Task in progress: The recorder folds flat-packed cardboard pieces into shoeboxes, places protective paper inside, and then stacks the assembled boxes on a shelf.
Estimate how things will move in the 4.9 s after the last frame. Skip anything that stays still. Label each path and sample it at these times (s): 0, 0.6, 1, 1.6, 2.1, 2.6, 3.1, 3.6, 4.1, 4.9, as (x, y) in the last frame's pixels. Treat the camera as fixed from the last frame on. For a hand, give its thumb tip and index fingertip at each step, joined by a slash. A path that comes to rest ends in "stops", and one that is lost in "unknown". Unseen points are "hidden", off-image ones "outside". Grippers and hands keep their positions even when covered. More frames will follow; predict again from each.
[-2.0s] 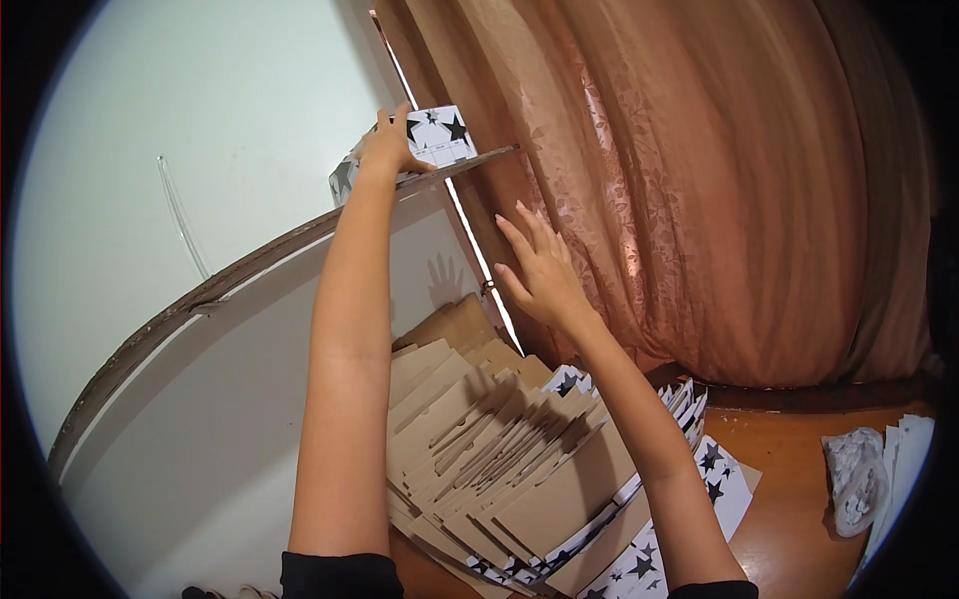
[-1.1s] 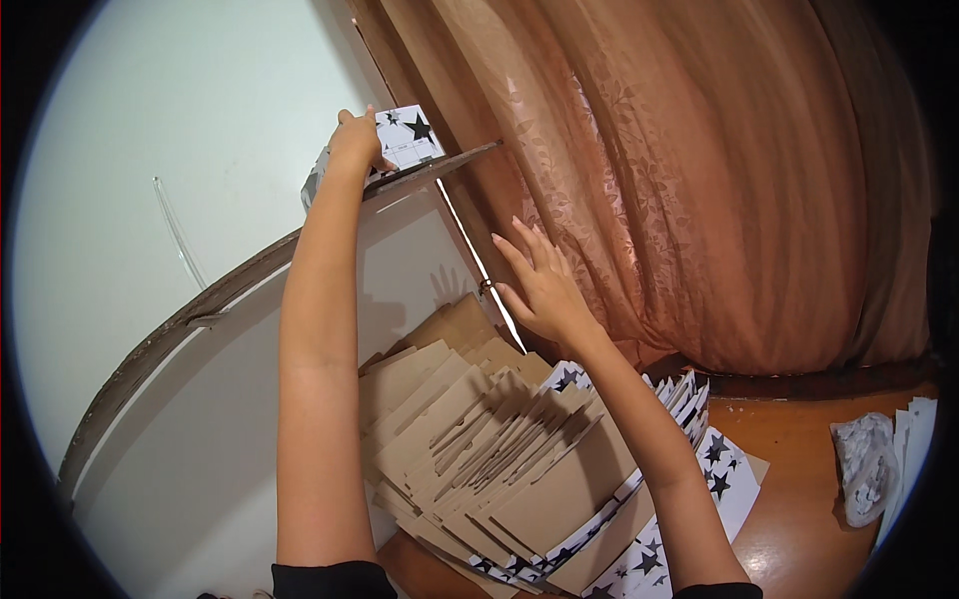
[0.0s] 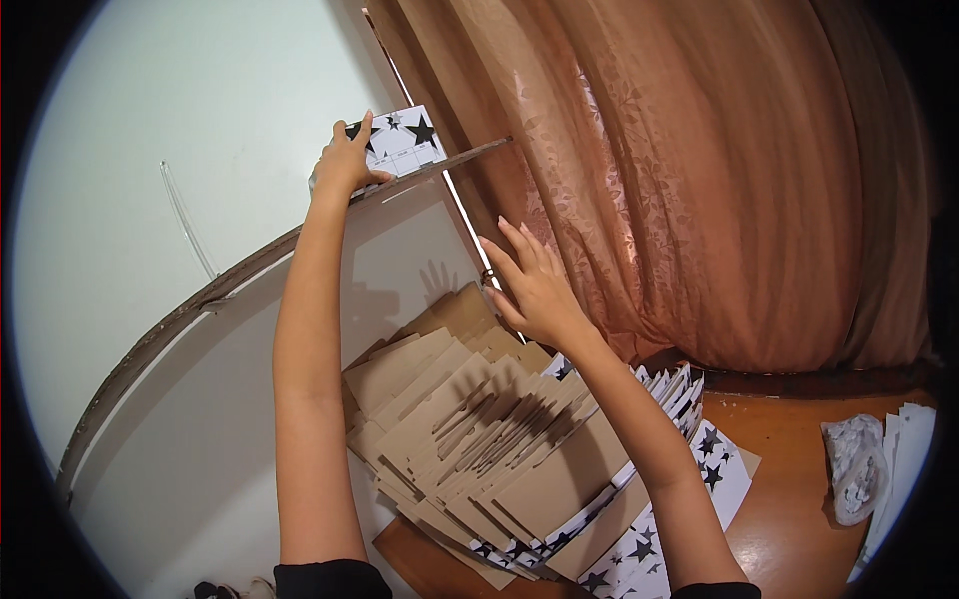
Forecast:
assembled white shoebox with black stars: (385, 148) (348, 188) (348, 188) (348, 188) (348, 188) (348, 188) (348, 188) (348, 188) (348, 188) hidden
foldable star-patterned cardboard shoebox: (659, 524) (659, 524) (659, 524) (673, 538) (732, 542) (745, 567) (742, 567) (750, 577) (750, 565) (739, 573)
left hand: (386, 185)/(372, 112) (571, 288)/(549, 224) (645, 519)/(634, 481) (614, 555)/(601, 545) outside outside/(702, 584) unknown
right hand: (493, 292)/(487, 242) (563, 355)/(561, 305) (668, 516)/(680, 488) outside/(674, 593) outside/(764, 584) outside/(766, 597) outside/(760, 590) unknown

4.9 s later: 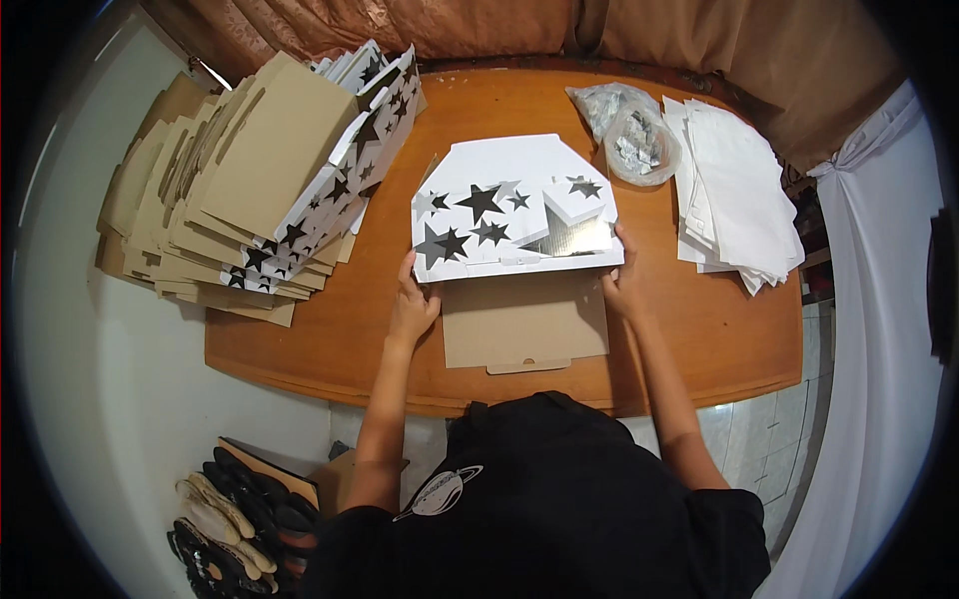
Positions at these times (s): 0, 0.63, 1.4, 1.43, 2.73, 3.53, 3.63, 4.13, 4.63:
foldable star-patterned cardboard shoebox: (518, 240) (525, 236) (521, 232) (521, 233) (530, 270) (527, 271) (528, 270) (525, 269) (520, 263)
left hand: (441, 286)/(409, 252) (441, 267)/(431, 228) (437, 267)/(425, 229) (436, 265)/(425, 228) (480, 342)/(435, 306) (471, 335)/(428, 310) (470, 332)/(422, 308) (470, 329)/(422, 303) (471, 323)/(412, 298)
right hand: (605, 265)/(618, 229) (613, 258)/(612, 215) (612, 253)/(611, 215) (611, 253)/(611, 215) (601, 316)/(613, 282) (596, 313)/(612, 281) (596, 311)/(611, 283) (596, 312)/(652, 273) (597, 299)/(636, 264)

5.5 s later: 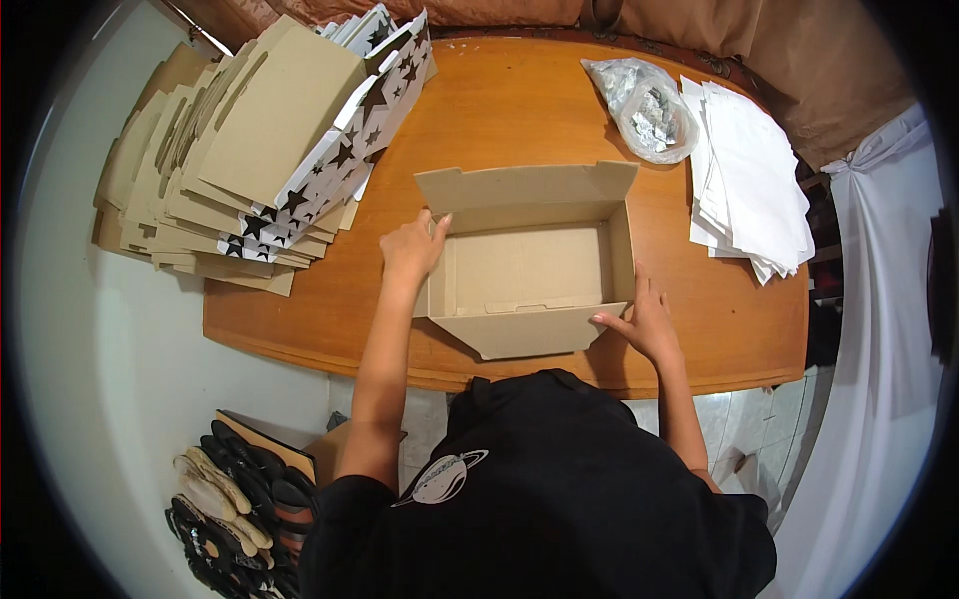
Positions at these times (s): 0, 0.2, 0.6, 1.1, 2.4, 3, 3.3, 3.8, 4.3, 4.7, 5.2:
left hand: (454, 223)/(425, 205) (452, 230)/(414, 205) (377, 305)/(331, 307) (496, 321)/(486, 286) (507, 312)/(498, 280) (548, 317)/(529, 259) (552, 319)/(527, 256) (518, 335)/(516, 287) (474, 322)/(473, 308) (505, 318)/(500, 283) (526, 305)/(513, 269)
right hand: (593, 324)/(643, 264) (592, 285)/(640, 221) (560, 220)/(550, 193) (564, 260)/(542, 237) (562, 256)/(554, 234) (625, 310)/(661, 267) (541, 331)/(573, 276) (573, 360)/(583, 298) (619, 312)/(622, 291) (566, 311)/(574, 275) (561, 311)/(575, 276)

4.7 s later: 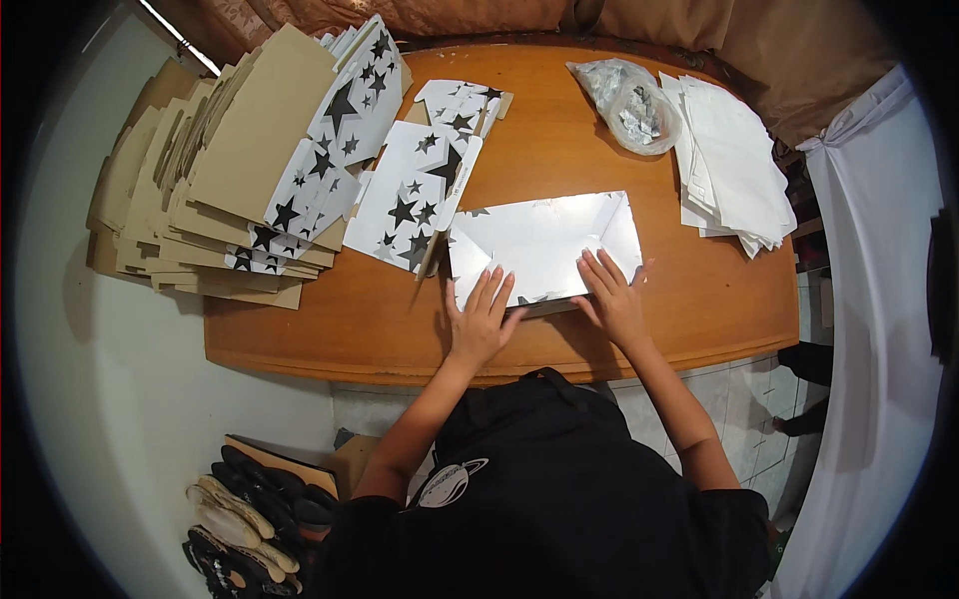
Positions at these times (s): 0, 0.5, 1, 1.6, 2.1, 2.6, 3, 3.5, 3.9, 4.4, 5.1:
foldable star-patterned cardboard shoebox: (542, 252) (544, 253) (543, 250) (553, 247) (673, 152) (578, 247) (579, 248) (574, 229) stops
white protective paper sheet: (733, 160) (733, 160) (733, 160) (733, 160) (733, 160) (733, 160) (733, 160) (733, 160) (738, 168) (743, 170) (698, 226)
left hand: (519, 310)/(513, 277) (539, 295)/(523, 262) (553, 292)/(524, 209) (612, 291)/(639, 233) (708, 248)/(663, 123) (496, 272)/(477, 228) (509, 215)/(493, 200) (690, 247)/(697, 222) (710, 223)/(716, 212) (728, 217)/(736, 215) (681, 204)/(687, 169)
right hand: (575, 298)/(580, 263) (571, 299)/(581, 264) (580, 296)/(588, 263) (623, 303)/(658, 283) (658, 270)/(743, 233) (595, 326)/(583, 316) (588, 324)/(588, 305) (712, 253)/(720, 235) (734, 247)/(739, 232) (744, 241)/(748, 220) (703, 333)/(712, 308)

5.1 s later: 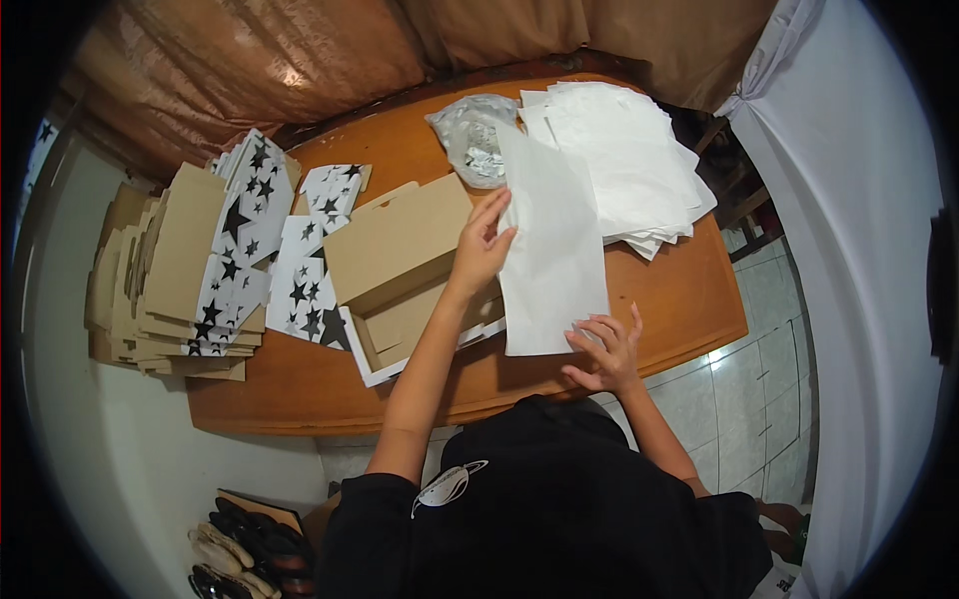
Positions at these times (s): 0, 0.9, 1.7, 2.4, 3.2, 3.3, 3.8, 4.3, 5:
white protective paper sheet: (551, 247) (416, 273) (427, 283) stops
small silica gel packet: hidden hidden hidden hidden hidden hidden (489, 187) (415, 328) (415, 328)
left hand: (514, 233)/(512, 194) (396, 292)/(369, 259) (433, 363)/(445, 336) (422, 368)/(445, 313) (484, 195)/(480, 174) (482, 197)/(476, 178) (474, 183)/(471, 177) (354, 305)/(340, 289) (347, 272)/(340, 267)
right hand: (572, 361)/(572, 334) (457, 286)/(440, 253) (482, 319)/(452, 318) (503, 323)/(457, 299) (499, 181)/(494, 168) (494, 181)/(489, 169) (485, 180)/(488, 170) (413, 303)/(406, 278) (462, 223)/(475, 204)

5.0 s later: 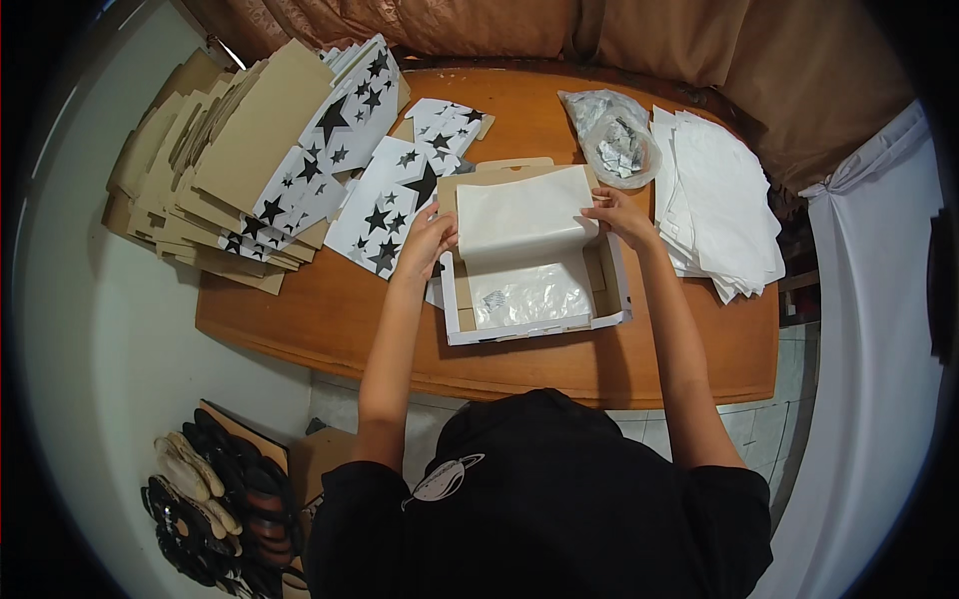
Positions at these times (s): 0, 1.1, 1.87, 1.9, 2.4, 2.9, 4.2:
foldable star-patterned cardboard shoebox: (532, 258) (532, 258) (532, 258) (532, 258) (532, 258) (532, 258) (541, 287)
white protective paper sheet: (526, 250) (548, 299) (549, 290) (550, 290) (541, 289) (541, 294) hidden
left hand: (454, 214)/(438, 206) (520, 348)/(522, 299) (504, 322)/(514, 315) (503, 321)/(512, 315) (484, 322)/(495, 315) (491, 316)/(460, 278) (512, 341)/(456, 308)
right hand: (583, 208)/(592, 194) (612, 301)/(593, 284) (621, 306)/(611, 302) (623, 306)/(614, 301) (607, 324)/(594, 314) (610, 299)/(628, 266) (583, 337)/(621, 296)

